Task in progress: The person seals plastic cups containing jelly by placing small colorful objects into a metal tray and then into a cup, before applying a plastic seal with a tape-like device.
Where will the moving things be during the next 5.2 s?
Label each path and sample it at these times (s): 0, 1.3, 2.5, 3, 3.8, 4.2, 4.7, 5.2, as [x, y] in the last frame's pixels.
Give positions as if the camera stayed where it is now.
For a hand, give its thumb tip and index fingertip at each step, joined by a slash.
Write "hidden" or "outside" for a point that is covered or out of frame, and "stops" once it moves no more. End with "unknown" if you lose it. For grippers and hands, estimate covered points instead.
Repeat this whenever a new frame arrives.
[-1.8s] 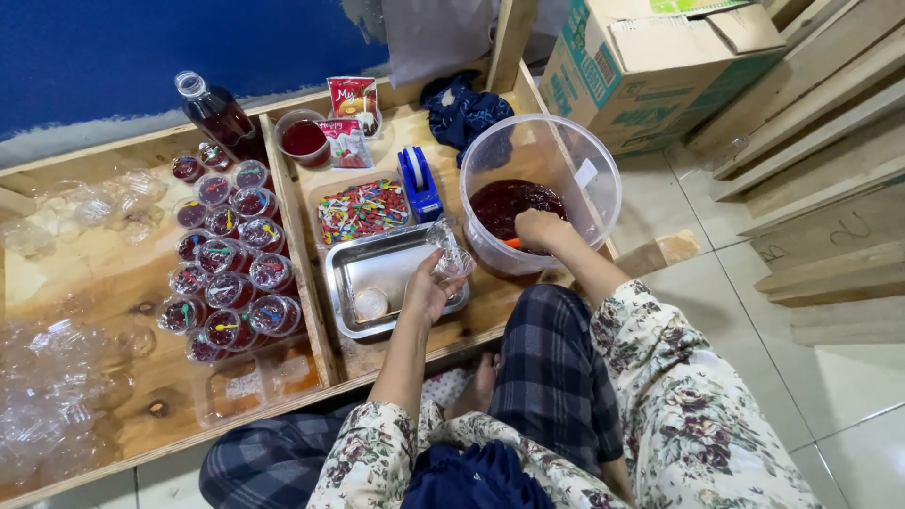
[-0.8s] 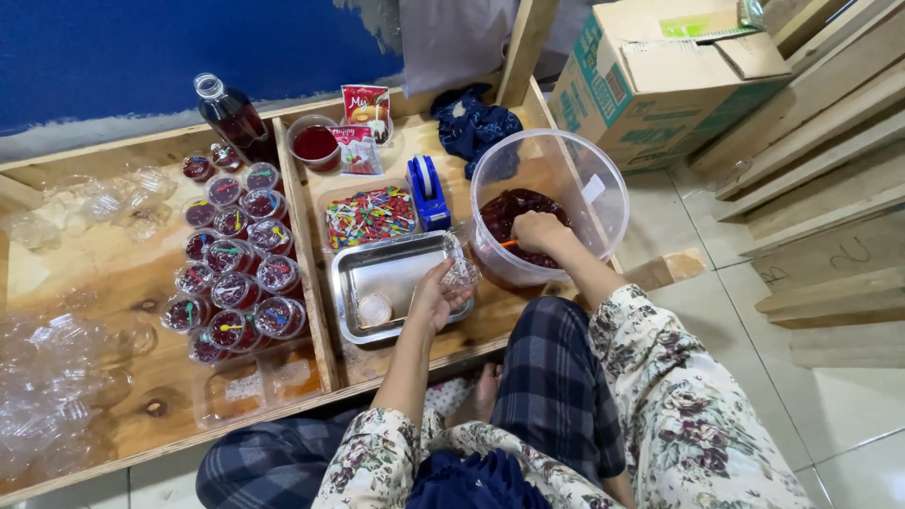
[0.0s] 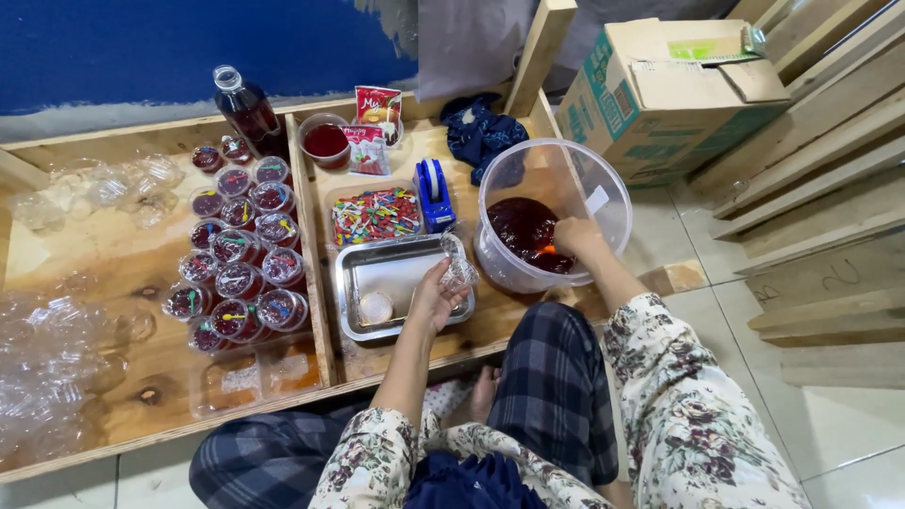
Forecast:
orange plastic ladle: [550, 247] [537, 249] [516, 209] [550, 251] [540, 205] [510, 235] [535, 204] [540, 260]
right hand: [566, 240]/[565, 243] [553, 239]/[554, 240] [532, 210]/[533, 213] [555, 243]/[557, 246] [553, 214]/[550, 217] [523, 236]/[522, 237] [555, 202]/[554, 208] [548, 247]/[547, 257]

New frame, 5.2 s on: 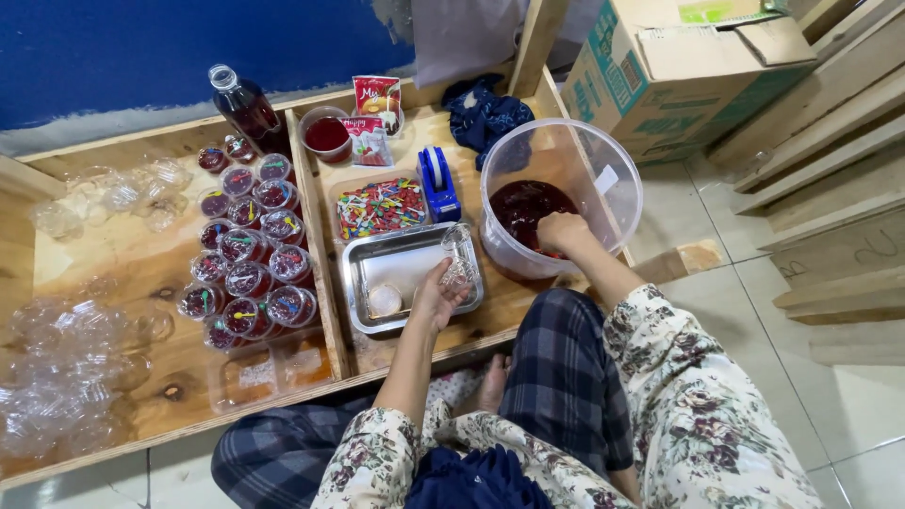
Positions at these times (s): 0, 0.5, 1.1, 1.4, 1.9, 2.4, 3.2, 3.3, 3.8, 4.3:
orange plastic ladle: [546, 252] [533, 199] [508, 227] [527, 188] [514, 236] [540, 203] [503, 201] [511, 191] [513, 197] [516, 204]
right hand: [553, 239]/[553, 249] [553, 202]/[553, 208] [522, 221]/[523, 227] [543, 196]/[542, 202] [532, 238]/[530, 237] [558, 202]/[554, 207] [523, 194]/[522, 199] [529, 188]/[529, 193] [562, 217]/[563, 222] [533, 197]/[530, 199]

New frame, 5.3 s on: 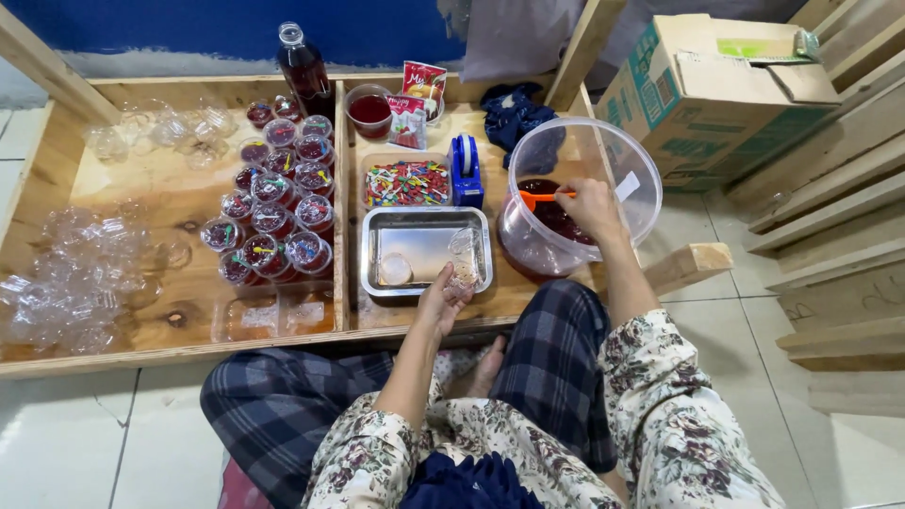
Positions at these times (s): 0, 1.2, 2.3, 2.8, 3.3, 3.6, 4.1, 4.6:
orange plastic ladle: [550, 197] [595, 210] [521, 266] [563, 235] [555, 246] [566, 244] [605, 220] [525, 260]
right hand: [560, 198]/[557, 193] [654, 200]/[650, 203] [575, 291]/[576, 281] [584, 226]/[584, 225] [570, 237]/[569, 235] [588, 226]/[585, 230] [686, 200]/[672, 208] [579, 256]/[569, 254]

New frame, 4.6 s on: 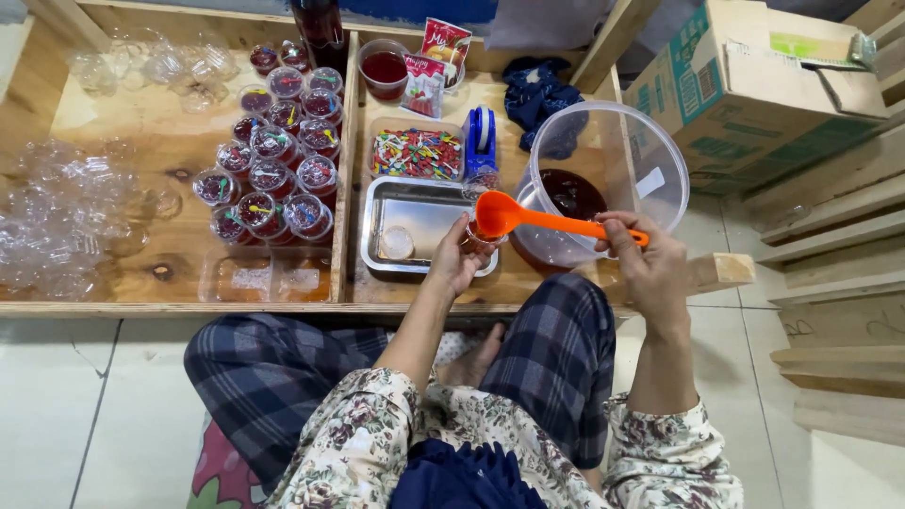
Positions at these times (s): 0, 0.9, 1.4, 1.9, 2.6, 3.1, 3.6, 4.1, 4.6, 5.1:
orange plastic ladle: [554, 222] [598, 206] [598, 216] [624, 201] [533, 223] [619, 179] [563, 226] [635, 194] [542, 213] [526, 201]
small clear plastic cup with hinged lid: [482, 233] [482, 236] [482, 237] [484, 235] [476, 232] [475, 230] [473, 230] [475, 232] [469, 228] [451, 215]
left hand: [464, 211]/[477, 226] [461, 212]/[475, 227] [463, 214]/[477, 229] [465, 220]/[481, 224] [456, 210]/[473, 223] [454, 215]/[474, 220] [453, 207]/[468, 222] [454, 210]/[469, 224] [447, 207]/[463, 218] [428, 195]/[446, 207]
right hand: [611, 222]/[600, 220] [629, 194]/[626, 200] [643, 195]/[631, 203] [717, 187]/[695, 193] [581, 249]/[574, 241] [700, 200]/[678, 199] [583, 206]/[582, 214] [737, 174]/[700, 190] [608, 205]/[587, 213] [591, 230]/[575, 221]

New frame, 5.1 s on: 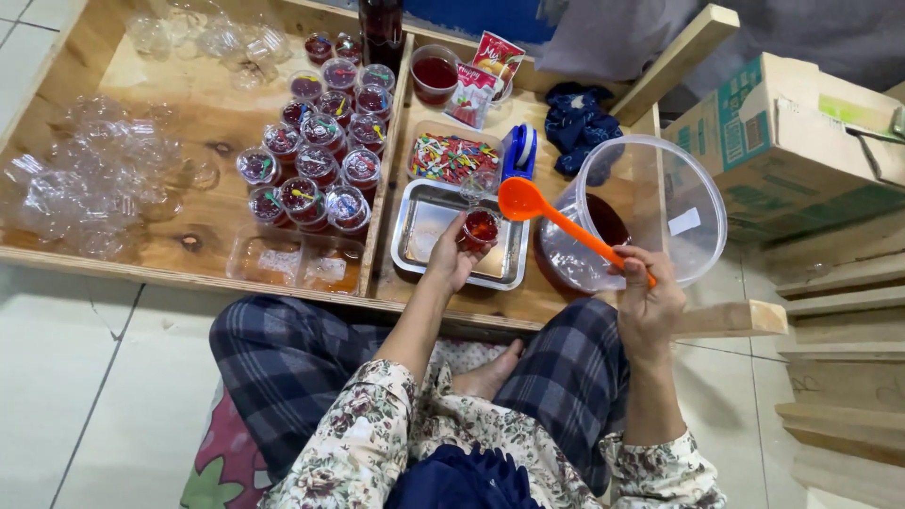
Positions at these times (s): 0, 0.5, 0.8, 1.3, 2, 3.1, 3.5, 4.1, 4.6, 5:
orange plastic ladle: [568, 226] [524, 240] [513, 250] [512, 270] stops
small clear plastic cup with hinged lid: [479, 230] [472, 231] [467, 233] [479, 253] [488, 239] stops
left hand: [461, 207]/[474, 222] [454, 208]/[466, 223] [450, 210]/[462, 224] [465, 229]/[471, 242] [458, 212]/[477, 232] [489, 233]/[482, 234] [493, 237]/[487, 238] [498, 241]/[488, 243] [498, 241]/[489, 244] [482, 230]/[478, 225]
right hand: [633, 262]/[614, 251] [520, 262]/[526, 251] [511, 306]/[517, 287] [507, 232]/[513, 209] [503, 232]/[499, 225] [490, 229]/[492, 224] stops

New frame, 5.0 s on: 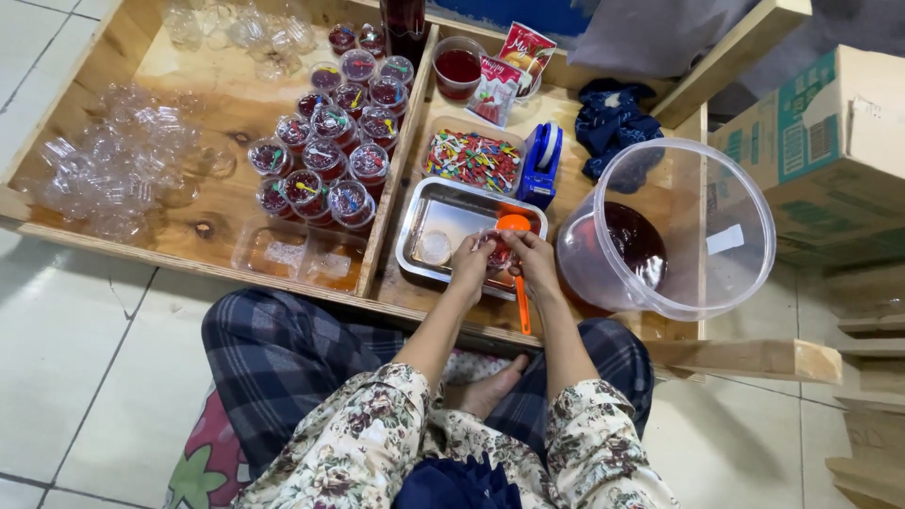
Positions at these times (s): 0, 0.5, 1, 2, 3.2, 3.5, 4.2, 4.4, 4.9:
left hand: [494, 239]/[491, 233] [499, 255]/[485, 249] [499, 248]/[493, 240] [493, 247]/[478, 245] [506, 252]/[499, 246] [487, 240]/[476, 238] [505, 246]/[496, 230] [509, 249]/[500, 234] [489, 239]/[478, 233]

